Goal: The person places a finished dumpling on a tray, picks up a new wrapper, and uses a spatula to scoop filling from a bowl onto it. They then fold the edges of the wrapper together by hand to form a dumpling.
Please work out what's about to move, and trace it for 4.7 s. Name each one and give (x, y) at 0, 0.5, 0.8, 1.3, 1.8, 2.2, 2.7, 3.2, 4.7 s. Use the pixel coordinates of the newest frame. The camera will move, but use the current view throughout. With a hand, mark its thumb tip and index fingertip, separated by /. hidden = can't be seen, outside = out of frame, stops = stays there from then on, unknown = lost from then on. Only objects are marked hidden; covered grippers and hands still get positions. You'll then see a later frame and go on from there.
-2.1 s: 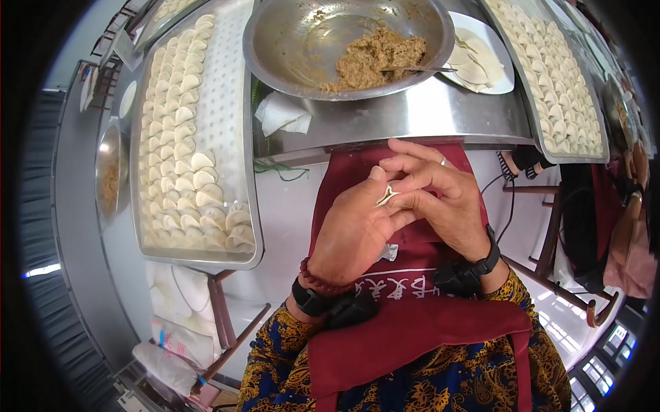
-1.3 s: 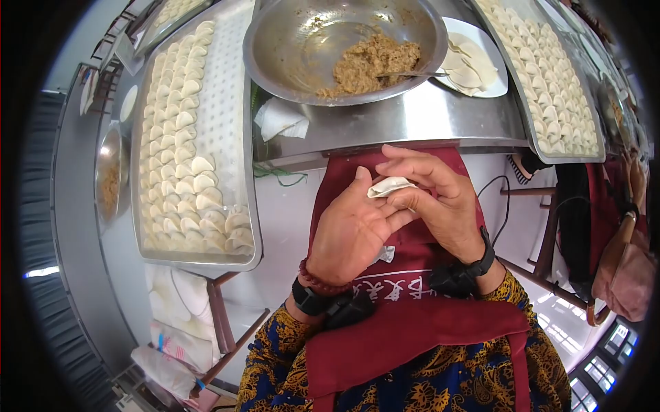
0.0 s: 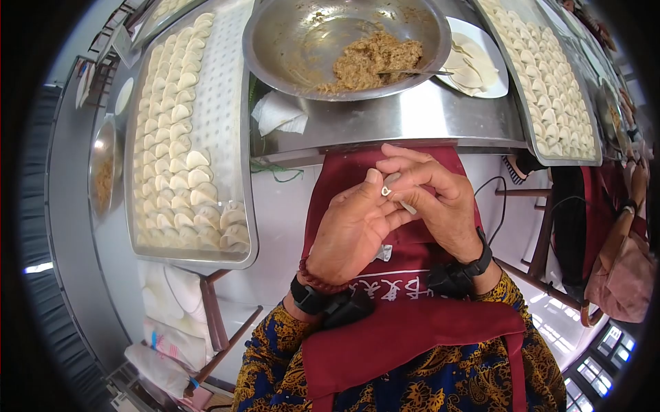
left hand: (370, 168)/(407, 168) (371, 167)/(408, 173) (350, 159)/(403, 162) (347, 157)/(409, 161) (349, 158)/(411, 160) (348, 157)/(410, 159) (347, 161)/(407, 163) (372, 176)/(405, 174) (377, 175)/(410, 159)
right hand: (397, 189)/(393, 185) (394, 192)/(390, 172) (396, 195)/(389, 192) (391, 201)/(383, 196) (394, 199)/(384, 193) (392, 201)/(384, 192) (391, 201)/(384, 194) (396, 195)/(390, 187) (405, 191)/(397, 175)

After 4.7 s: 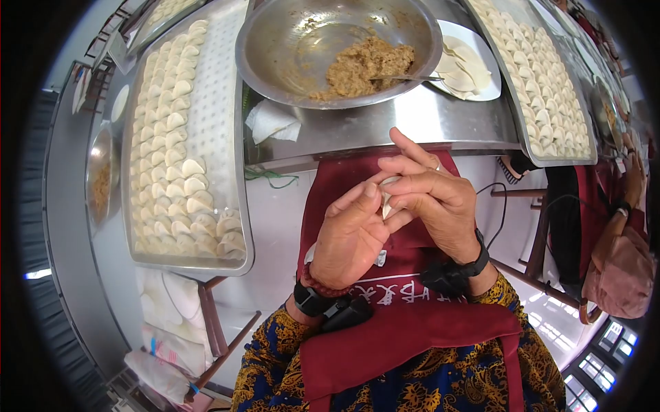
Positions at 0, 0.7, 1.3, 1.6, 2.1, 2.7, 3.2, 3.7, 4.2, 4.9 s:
pleated dumpling: (389, 197) (390, 200) (390, 202) (389, 196) (378, 184) (365, 195) (253, 195) (218, 206) (224, 204) (224, 204)
left hand: (369, 182)/(402, 165) (351, 173)/(405, 184) (340, 167)/(402, 175) (334, 163)/(399, 167) (323, 162)/(387, 156) (311, 171)/(371, 169) (298, 187)/(328, 181) (309, 249)/(311, 196) (281, 185)/(316, 181) (332, 162)/(377, 170)
right hand: (397, 197)/(389, 182) (385, 237)/(389, 226) (397, 212)/(389, 200) (396, 196)/(388, 181) (389, 186)/(380, 157) (369, 196)/(363, 191) (248, 188)/(237, 183) (210, 202)/(206, 199) (252, 183)/(244, 174) (469, 64)/(475, 55)

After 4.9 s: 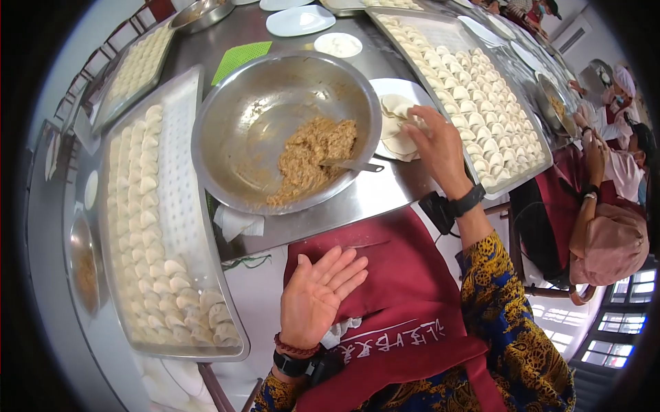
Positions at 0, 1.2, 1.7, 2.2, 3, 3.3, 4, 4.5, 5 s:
round dumpling wrapper: (404, 115) (388, 187) (334, 255) (308, 256) (300, 244) (300, 240) (275, 240) (265, 246) (268, 253)
flat metal spatula: (353, 165) (353, 165) (353, 165) (353, 165) (360, 111) (354, 157) (328, 180) (294, 241) (313, 265)
left hand: (298, 255)/(340, 249) (325, 246)/(358, 239) (310, 256)/(329, 227) (290, 254)/(311, 236) (286, 241)/(300, 221) (274, 234)/(298, 217) (242, 236)/(271, 216) (226, 244)/(258, 214) (228, 253)/(259, 226)
right hand: (409, 125)/(414, 114) (422, 166)/(395, 163) (355, 246)/(346, 241) (377, 194)/(384, 178) (372, 112)/(369, 104) (366, 156)/(359, 150) (359, 169)/(343, 168) (342, 281)/(331, 270) (357, 311)/(348, 295)

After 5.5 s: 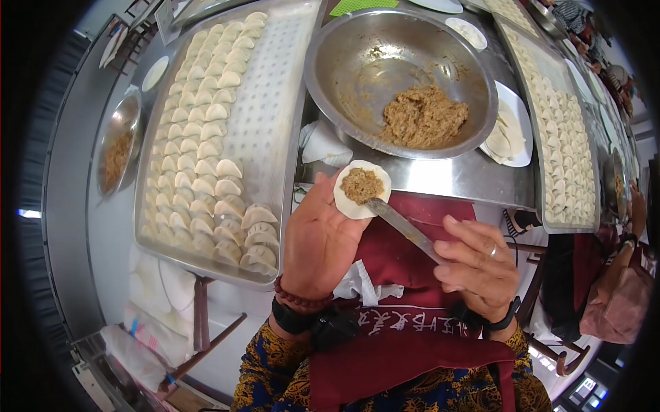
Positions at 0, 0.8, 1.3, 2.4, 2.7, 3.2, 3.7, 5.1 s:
round dumpling wrapper: (362, 190) (374, 201) (377, 203) (409, 216) (415, 223) (421, 233) (427, 223) (424, 231)
flat metal spatula: (408, 229) (418, 216) (406, 230) (462, 141) stops
left hand: (319, 173)/(358, 163) (335, 178)/(378, 174) (336, 181)/(377, 177) (374, 190)/(409, 190) (386, 197)/(419, 196) (438, 253)/(431, 206) (413, 234)/(419, 201) (423, 243)/(431, 209)
right hand: (435, 284)/(435, 270) (444, 266)/(447, 257) (435, 276)/(437, 269) (449, 221)/(460, 206) (430, 243)/(438, 231) (437, 231)/(440, 226) (429, 228)/(433, 213) (438, 231)/(444, 216)

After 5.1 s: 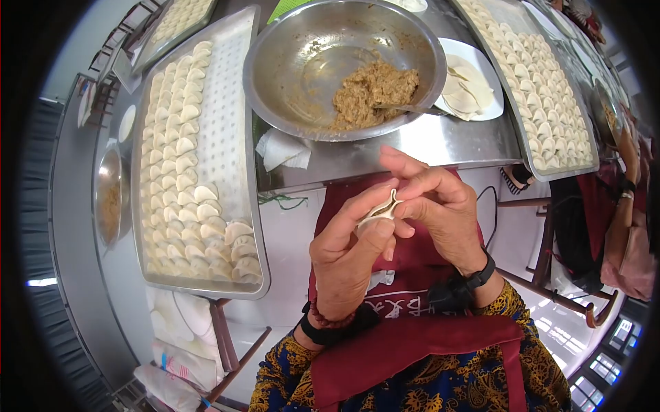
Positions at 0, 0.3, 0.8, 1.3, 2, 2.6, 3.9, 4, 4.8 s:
round dumpling wrapper: (382, 210) (385, 213) (385, 218) (381, 229) (384, 223) (372, 220) (379, 231) (385, 221) (384, 223)
left hand: (382, 223)/(384, 186) (389, 225)/(375, 175) (389, 230)/(385, 184) (393, 239)/(390, 188) (342, 209)/(389, 197) (329, 192)/(392, 189) (339, 191)/(404, 201) (333, 191)/(396, 192) (363, 200)/(394, 194)
right hand: (398, 207)/(399, 190) (400, 210)/(394, 192) (402, 214)/(401, 205) (403, 226)/(394, 213) (393, 224)/(388, 210) (390, 221)/(387, 213) (392, 233)/(387, 226) (396, 224)/(391, 214) (385, 228)/(385, 216)

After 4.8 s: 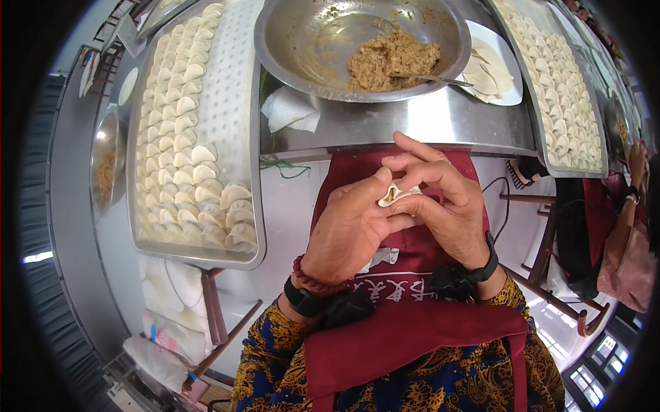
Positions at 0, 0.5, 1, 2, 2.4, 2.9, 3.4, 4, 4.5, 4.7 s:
round dumpling wrapper: (397, 195) (398, 195) (402, 196) (403, 191) (414, 195) (408, 194) (409, 197) (403, 195) (399, 193) (396, 200)
left hand: (376, 166)/(410, 165) (367, 156)/(411, 164) (364, 155)/(417, 161) (380, 167)/(416, 167) (394, 174)/(422, 179) (358, 160)/(412, 162) (357, 157)/(421, 161) (355, 157)/(421, 160) (347, 159)/(418, 164) (347, 160)/(414, 164)

